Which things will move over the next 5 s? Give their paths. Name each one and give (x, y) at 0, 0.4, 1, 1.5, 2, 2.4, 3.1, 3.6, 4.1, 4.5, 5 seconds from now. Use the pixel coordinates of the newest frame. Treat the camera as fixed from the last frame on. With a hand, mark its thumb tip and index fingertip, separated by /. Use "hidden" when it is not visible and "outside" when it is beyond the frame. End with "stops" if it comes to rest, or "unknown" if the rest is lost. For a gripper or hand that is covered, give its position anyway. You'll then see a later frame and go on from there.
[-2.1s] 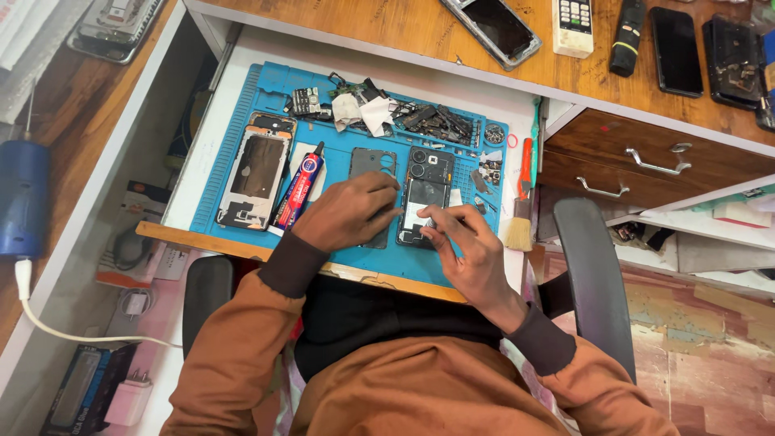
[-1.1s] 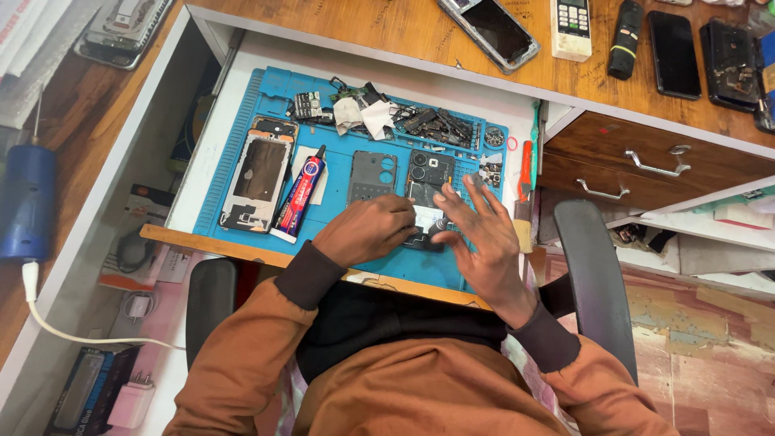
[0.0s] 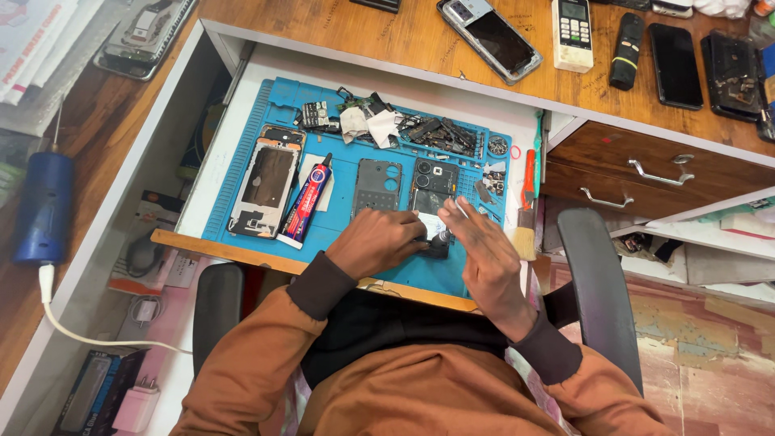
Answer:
small silver precision screwdriver: (447, 230) (447, 230) (438, 230) (425, 237) (430, 236) (434, 236) (433, 239) (434, 237) (442, 228) stops
left hand: (424, 249)/(417, 236) (427, 250)/(424, 241) (373, 211)/(363, 204) (379, 216)/(369, 206) (393, 235)/(393, 216) (410, 261)/(420, 241) (412, 264)/(418, 251) (416, 263)/(420, 247) (420, 254)/(421, 247) (402, 241)/(407, 231) (410, 260)/(416, 244)
right hand: (468, 233)/(447, 208) (443, 239)/(458, 202) (435, 241)/(442, 203) (418, 250)/(420, 216) (449, 248)/(415, 230) (450, 242)/(432, 214) (444, 243)/(429, 218) (436, 247)/(428, 215) (435, 241)/(448, 196) stops

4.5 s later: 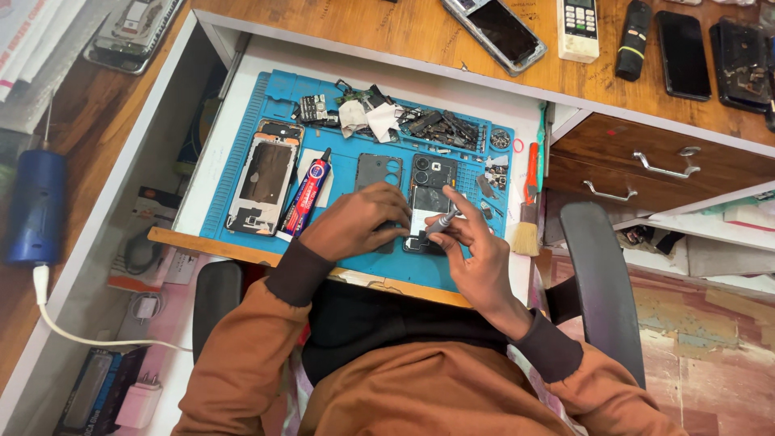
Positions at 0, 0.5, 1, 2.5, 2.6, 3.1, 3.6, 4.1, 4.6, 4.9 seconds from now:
small silver precision screwdriver: (440, 224) (441, 225) (451, 221) (412, 216) (409, 216) (409, 221) hidden hidden hidden hidden
left hand: (401, 237)/(406, 226) (409, 256)/(415, 239) (397, 236)/(403, 227) (378, 225)/(376, 210) (384, 238)/(387, 218) (390, 254)/(396, 229) (400, 238)/(407, 223) (406, 236)/(397, 218) (399, 233)/(399, 218) (404, 247)/(415, 223)
right hand: (436, 235)/(448, 188) (436, 236)/(450, 188) (444, 230)/(466, 186) (434, 210)/(404, 196) (432, 215)/(401, 197) (413, 225)/(396, 197) (402, 232)/(384, 201) (400, 235)/(383, 204) (398, 235)/(385, 203) (396, 238)/(388, 200)

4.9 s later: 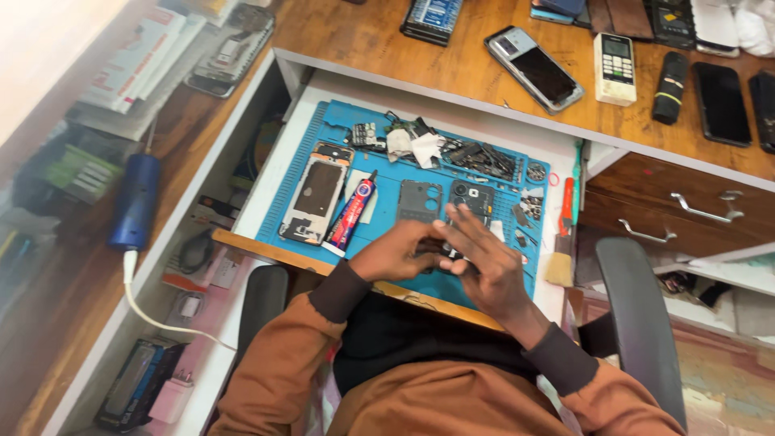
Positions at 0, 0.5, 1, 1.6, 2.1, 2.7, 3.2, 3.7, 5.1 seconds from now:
small silver precision screwdriver: hidden (449, 244) (450, 243) (451, 242) (445, 246) (471, 232) (476, 228) stops
left hand: (448, 266)/(460, 245) (455, 273)/(465, 242) (431, 252)/(432, 249) (436, 263)/(436, 251) (435, 260)/(435, 255) (438, 262)/(437, 252) (426, 255)/(430, 248) stops
right hand: (443, 256)/(439, 220) (445, 251)/(443, 216) (484, 245)/(452, 215) (470, 247)/(448, 218) (460, 253)/(441, 223) (464, 241)/(484, 197) (466, 237)/(492, 194) (474, 235)/(495, 193) (475, 233)/(496, 194)

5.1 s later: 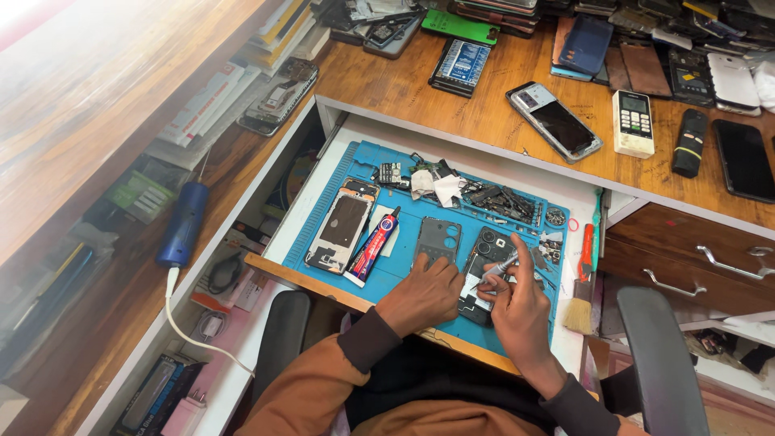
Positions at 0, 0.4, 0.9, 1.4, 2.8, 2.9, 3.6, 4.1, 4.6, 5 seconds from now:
small silver precision screwdriver: (499, 269) (500, 269) (493, 274) (486, 279) (463, 288) (463, 288) (462, 285) (461, 286) (470, 281) (484, 275)
left hand: (449, 295)/(448, 289) (450, 294)/(447, 289) (455, 305)/(458, 286) (452, 305)/(452, 288) (450, 318)/(448, 289) (453, 315)/(451, 285) (452, 317)/(451, 297) (453, 319)/(449, 298) (454, 319)/(449, 295) (453, 310)/(451, 288)
right hand: (493, 273)/(513, 236) (498, 277)/(511, 237) (486, 282)/(508, 242) (480, 286)/(498, 251) (474, 293)/(457, 265) (481, 294)/(455, 275) (488, 293)/(460, 262) (490, 294)/(459, 262) (464, 292)/(473, 256) (479, 282)/(495, 243)

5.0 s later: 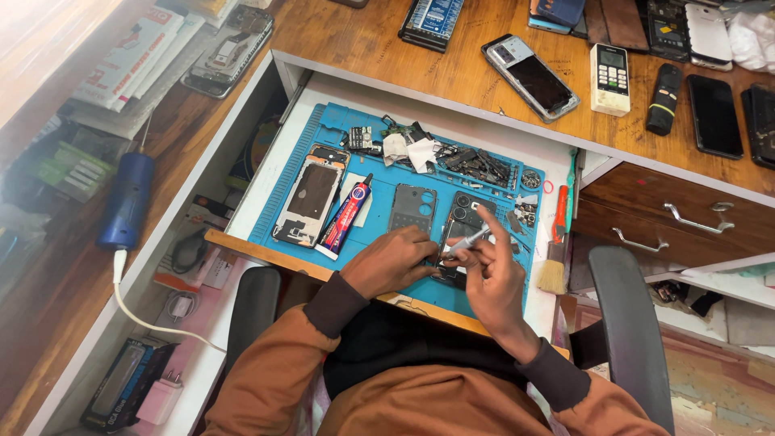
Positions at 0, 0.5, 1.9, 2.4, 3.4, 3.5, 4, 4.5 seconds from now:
small silver precision screwdriver: (466, 242) (473, 237) (475, 238) (476, 239) (472, 235) (469, 236) (462, 235) (446, 246)
left hand: (434, 278)/(432, 256) (430, 263)/(429, 256) (424, 258)/(425, 253) (427, 259)/(426, 252) (431, 266)/(430, 243) (430, 277)/(432, 248) stops
right hand: (461, 249)/(479, 209) (466, 241)/(489, 205) (471, 244)/(486, 206) (471, 244)/(486, 207) (467, 243)/(486, 203) (461, 244)/(485, 202) (458, 246)/(471, 206) (469, 255)/(441, 227)

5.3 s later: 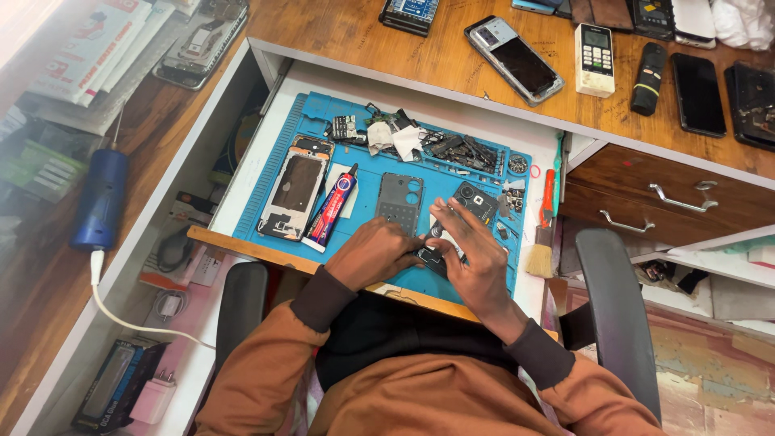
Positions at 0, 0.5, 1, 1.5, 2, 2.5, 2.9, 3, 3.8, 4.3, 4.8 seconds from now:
small silver precision screwdriver: (436, 230) (437, 229) (435, 233) (436, 233) (458, 222) (462, 221) (454, 227) (451, 225) (462, 221) (457, 256) (454, 256)
left hand: (420, 267)/(420, 245) (422, 264)/(421, 244) (421, 264)/(417, 247) (422, 265)/(419, 246) (421, 252)/(419, 248) (414, 248)/(416, 242) (409, 234)/(402, 228) (409, 234)/(402, 226) (430, 235)/(427, 230) (438, 234)/(436, 226) (433, 233)/(437, 223)
right hand: (435, 241)/(435, 209) (438, 241)/(438, 208) (435, 242)/(430, 212) (455, 240)/(437, 211) (454, 227)/(478, 188) (459, 224)/(483, 189) (455, 229)/(472, 191) (450, 231)/(465, 190) (462, 224)/(484, 188) (452, 232)/(444, 240) (447, 234)/(434, 238)

